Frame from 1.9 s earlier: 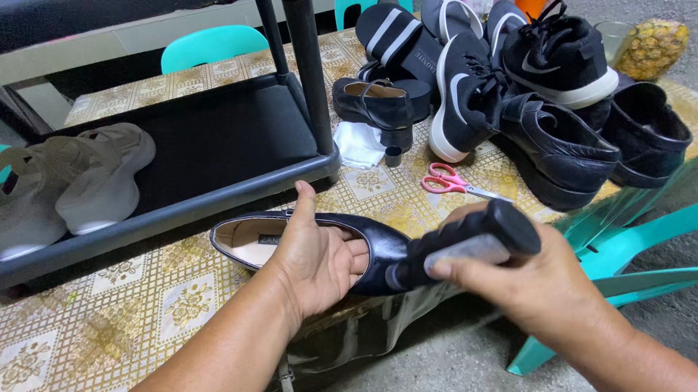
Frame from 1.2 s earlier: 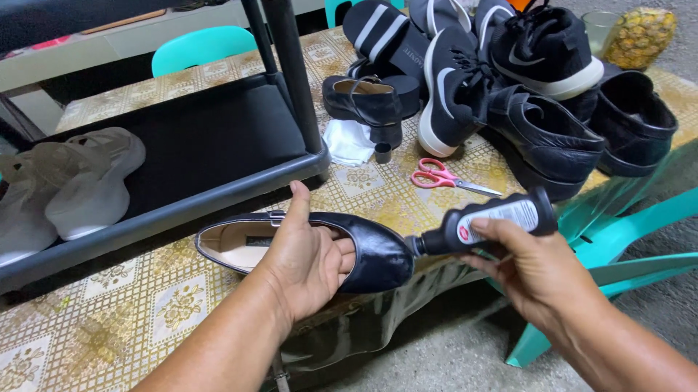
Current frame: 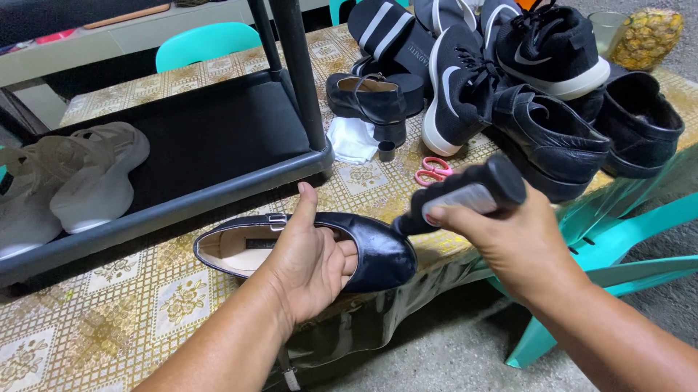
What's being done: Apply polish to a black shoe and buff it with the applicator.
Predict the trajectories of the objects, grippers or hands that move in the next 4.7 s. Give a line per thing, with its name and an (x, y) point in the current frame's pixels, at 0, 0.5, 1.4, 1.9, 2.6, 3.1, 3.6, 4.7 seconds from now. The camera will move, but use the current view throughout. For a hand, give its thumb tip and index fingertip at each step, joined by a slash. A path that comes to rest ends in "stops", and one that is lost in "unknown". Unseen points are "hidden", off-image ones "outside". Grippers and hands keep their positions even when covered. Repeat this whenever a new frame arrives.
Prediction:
black strap shoe with buckle: (316, 250) (323, 259) (280, 256) (265, 262) (160, 279) (159, 274) (148, 287) (145, 288)
black shoe polish applicator bottle: (464, 198) (479, 202) (436, 126) (407, 106) (376, 114) (367, 136) (378, 144) (375, 166)
left hand: (302, 178)/(369, 225) (323, 164)/(390, 223) (172, 154)/(301, 173) (146, 164)/(275, 180) (119, 201)/(126, 274) (105, 148)/(250, 195) (128, 166)/(150, 247) (179, 195)/(227, 244)
right hand: (435, 214)/(446, 196) (471, 202)/(477, 190) (420, 125)/(430, 96) (384, 105)/(392, 79) (330, 146)/(353, 111) (320, 170)/(343, 132) (353, 155)/(362, 135) (341, 193)/(362, 158)

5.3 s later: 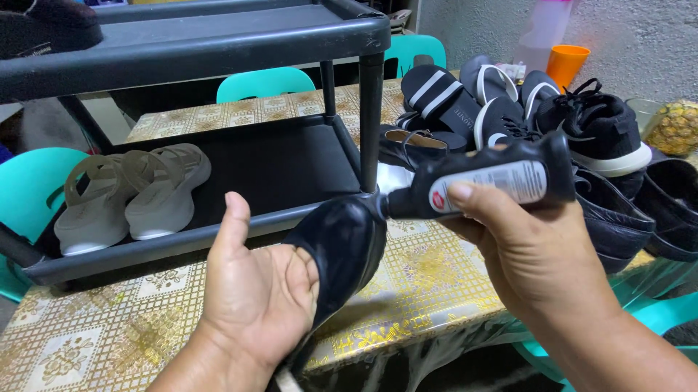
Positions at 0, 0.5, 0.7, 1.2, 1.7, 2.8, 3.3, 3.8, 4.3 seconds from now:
black strap shoe with buckle: (322, 285) (322, 277) (323, 277) (332, 279) (323, 278) (334, 281) (322, 277) (326, 269) (345, 296)
black shoe polish applicator bottle: (482, 182) (441, 238) (438, 227) (454, 152) (464, 195) (430, 168) (507, 186) (500, 201) (460, 203)
left hand: (228, 184)/(346, 221) (205, 194)/(308, 217) (207, 192)/(318, 223) (222, 197)/(325, 232) (218, 189)/(317, 211) (290, 196)/(309, 279) (248, 186)/(330, 258) (228, 168)/(344, 201) (277, 197)/(343, 242)
right hand: (463, 185)/(472, 169) (407, 255)/(420, 227) (406, 242)/(425, 211) (436, 155)/(439, 145) (447, 199)/(457, 183) (419, 166)/(423, 160) (496, 189)/(494, 167) (491, 204)/(499, 186) (438, 211)/(443, 205)

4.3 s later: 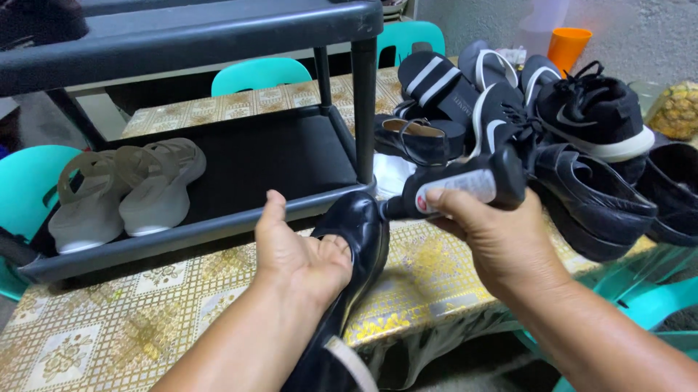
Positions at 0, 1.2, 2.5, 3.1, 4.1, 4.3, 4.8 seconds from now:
black strap shoe with buckle: (344, 285) (371, 262) (394, 291) (368, 291) (359, 297) (353, 304) (351, 313)
black shoe polish applicator bottle: (458, 187) (481, 226) (508, 228) (475, 213) (380, 162) (375, 181) (393, 212)
left hand: (271, 187)/(341, 232) (388, 317)/(400, 290) (401, 240)/(388, 237) (346, 211)/(351, 213) (300, 203)/(301, 217) (296, 206)/(299, 218) (290, 209)/(293, 222)
right hand: (436, 197)/(441, 190) (473, 223)/(479, 217) (519, 216)/(496, 232) (485, 208)/(465, 211) (359, 180)/(372, 154) (352, 206)/(368, 178) (367, 232)/(383, 199)

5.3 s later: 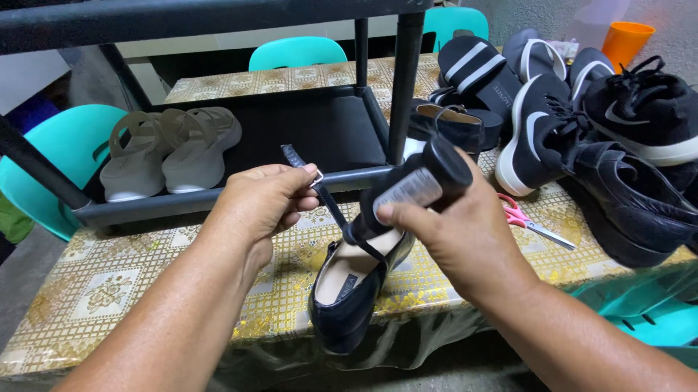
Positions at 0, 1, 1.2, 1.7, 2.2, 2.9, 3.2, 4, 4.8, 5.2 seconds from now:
black strap shoe with buckle: (354, 278) (361, 268) (361, 264) (363, 266) (367, 268) (374, 273) (381, 273) (366, 261) (359, 265) (346, 274)
black shoe polish applicator bottle: (409, 192) (449, 288) (463, 248) (473, 248) (522, 98) (517, 128) (516, 129) (498, 207) (498, 215) (498, 215)
left hand: (311, 171)/(313, 185) (305, 173)/(310, 184) (298, 176)/(304, 190) (314, 177)/(320, 185) (385, 187)/(390, 196) (420, 208)/(415, 220) (428, 214)/(420, 226) (331, 177)/(338, 186) (322, 192)/(321, 202) (327, 201)/(328, 211)
right hand: (383, 211)/(404, 181) (428, 290)/(445, 273) (446, 255)/(466, 235) (455, 258)/(472, 245) (502, 102)/(536, 58) (483, 145)/(512, 104) (481, 147)/(511, 106) (506, 210)/(484, 212) (508, 224)/(492, 233) (354, 230)/(359, 216)

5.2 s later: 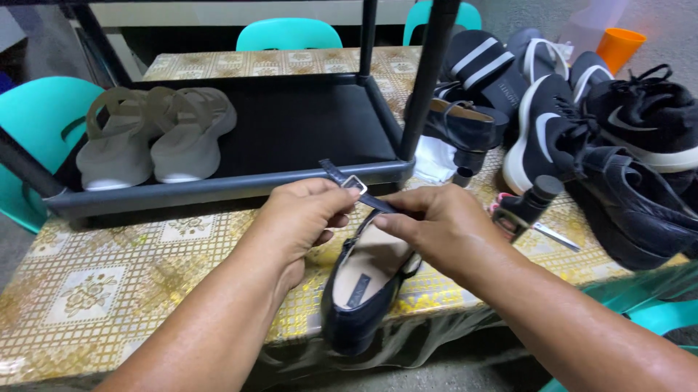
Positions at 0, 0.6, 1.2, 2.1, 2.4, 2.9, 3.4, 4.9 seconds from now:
black strap shoe with buckle: (369, 270) (362, 273) (364, 275) (365, 272) (367, 273) (369, 272) (369, 271) (166, 265)
left hand: (349, 194)/(349, 204) (310, 234)/(330, 195) (337, 231)/(356, 237) (323, 226)/(353, 231) (329, 218)/(356, 225) (344, 232)/(359, 217) (336, 233)/(347, 220) (122, 209)/(129, 265)
right hand: (379, 225)/(380, 210) (353, 250)/(362, 236) (351, 268)/(354, 261) (356, 241)/(359, 232) (364, 239)/(370, 235) (370, 222)/(375, 221) (386, 219)/(394, 222) (186, 194)/(192, 199)

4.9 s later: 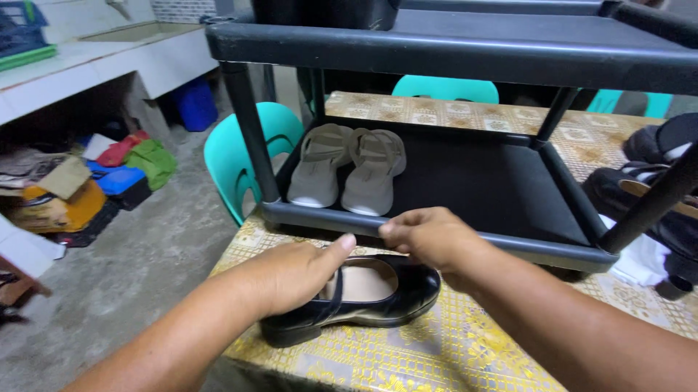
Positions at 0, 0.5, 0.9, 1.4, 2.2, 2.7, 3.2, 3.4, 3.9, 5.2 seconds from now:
black strap shoe with buckle: (351, 296) (354, 298) (376, 307) (407, 267) outside outside (440, 9) (443, 15) outside outside
left hand: (351, 243)/(326, 288) (341, 201)/(368, 261) (349, 208)/(393, 268) (331, 184)/(388, 223) outside outside outside outside outside (360, 3)/outside
right hand: (380, 235)/(379, 239) (450, 255)/(443, 269) (482, 261)/(473, 270) (497, 253)/(489, 268) (516, 214)/(507, 233) (468, 148)/(457, 163) (482, 121)/(466, 138) (479, 125)/(463, 141) (488, 8)/(482, 15) outside

